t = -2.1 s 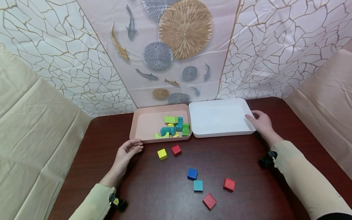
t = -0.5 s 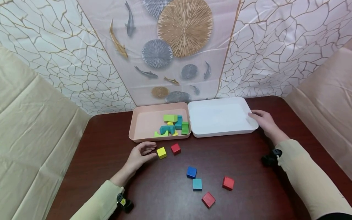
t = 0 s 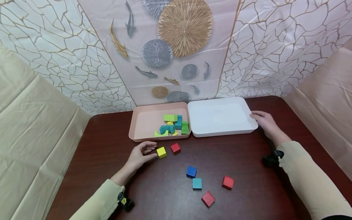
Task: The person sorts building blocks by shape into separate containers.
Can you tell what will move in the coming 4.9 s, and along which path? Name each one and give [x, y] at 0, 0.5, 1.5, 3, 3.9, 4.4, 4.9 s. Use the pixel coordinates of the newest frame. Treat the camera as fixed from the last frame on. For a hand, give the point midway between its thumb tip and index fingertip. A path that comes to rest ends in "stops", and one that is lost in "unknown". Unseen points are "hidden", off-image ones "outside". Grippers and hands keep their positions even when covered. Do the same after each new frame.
yellow cube block: [162, 152] [162, 152] [162, 152] [164, 148] [176, 144] [182, 140] [188, 137]
left hand: [161, 148] [164, 150] [164, 151] [165, 146] [178, 141] [184, 138] [188, 135]

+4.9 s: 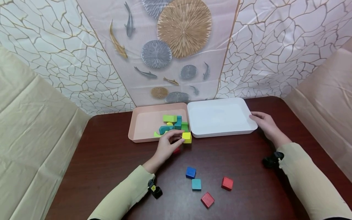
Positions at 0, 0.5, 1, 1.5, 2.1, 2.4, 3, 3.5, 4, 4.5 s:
yellow cube block: [187, 137] [191, 136] [195, 132] [198, 129] [201, 127] [204, 127] [205, 128] [204, 129] [204, 130] [201, 131]
left hand: [188, 135] [193, 133] [196, 129] [199, 127] [203, 125] [205, 124] [208, 126] [208, 129] [208, 128] [206, 126]

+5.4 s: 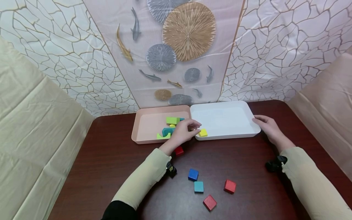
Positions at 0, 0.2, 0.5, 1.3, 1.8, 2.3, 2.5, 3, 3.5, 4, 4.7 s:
left hand: [204, 128] [202, 128] [198, 129] [192, 132] [189, 135] [186, 137] [185, 139] [183, 143] [181, 144] [180, 145] [181, 147]

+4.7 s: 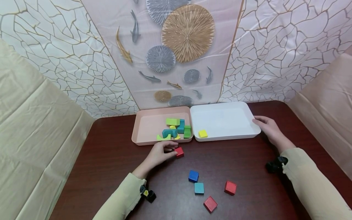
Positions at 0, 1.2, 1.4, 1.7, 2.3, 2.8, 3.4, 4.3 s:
red cube block: [179, 152] [179, 152] [179, 152] [179, 151] [181, 151] [182, 148] [185, 143] [188, 136]
left hand: [181, 148] [182, 152] [182, 152] [182, 152] [184, 150] [185, 146] [187, 142] [191, 135]

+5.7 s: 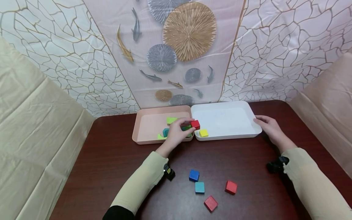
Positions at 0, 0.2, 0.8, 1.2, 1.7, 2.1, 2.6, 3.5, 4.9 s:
left hand: [198, 124] [199, 123] [202, 122] [204, 122] stops

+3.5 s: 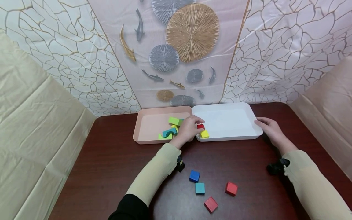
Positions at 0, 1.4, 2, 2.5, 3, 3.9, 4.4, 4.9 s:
left hand: [207, 126] [206, 125] [208, 129] [207, 132] [205, 135] [202, 141] [199, 147] [198, 153]

